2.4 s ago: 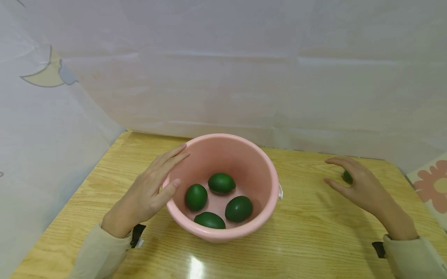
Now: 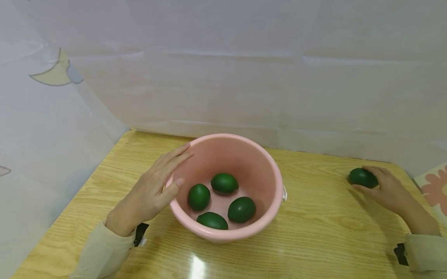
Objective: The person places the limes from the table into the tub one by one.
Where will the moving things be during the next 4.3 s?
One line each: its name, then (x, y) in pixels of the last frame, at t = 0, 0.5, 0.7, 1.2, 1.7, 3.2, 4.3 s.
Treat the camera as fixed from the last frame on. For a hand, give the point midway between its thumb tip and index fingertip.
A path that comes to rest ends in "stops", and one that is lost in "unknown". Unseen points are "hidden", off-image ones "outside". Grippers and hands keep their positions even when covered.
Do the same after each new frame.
green lime: (363, 178) (363, 180) (363, 182) (362, 184) (361, 184) (339, 183) (330, 185)
right hand: (364, 176) (364, 178) (363, 179) (360, 182) (359, 182) (336, 180) (325, 181)

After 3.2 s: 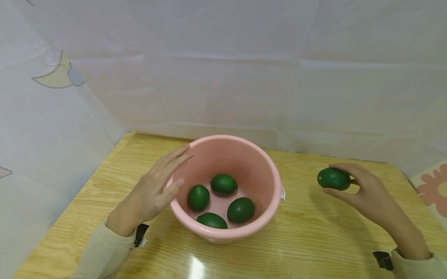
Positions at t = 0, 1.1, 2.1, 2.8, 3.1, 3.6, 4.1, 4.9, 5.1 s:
green lime: (334, 179) (323, 177) (302, 168) (277, 167) (264, 169) (249, 174) (237, 178) (229, 184) (228, 186)
right hand: (333, 180) (322, 180) (302, 172) (275, 172) (264, 175) (246, 180) (233, 183) (226, 190) (226, 192)

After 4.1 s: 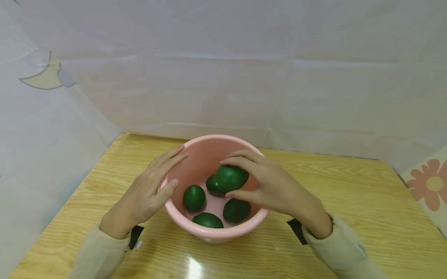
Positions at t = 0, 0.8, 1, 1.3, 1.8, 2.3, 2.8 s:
green lime: (232, 177) (224, 183) (224, 186) (222, 188) (217, 201) stops
right hand: (229, 183) (221, 190) (221, 192) (219, 193) (215, 190) (217, 178) (224, 168)

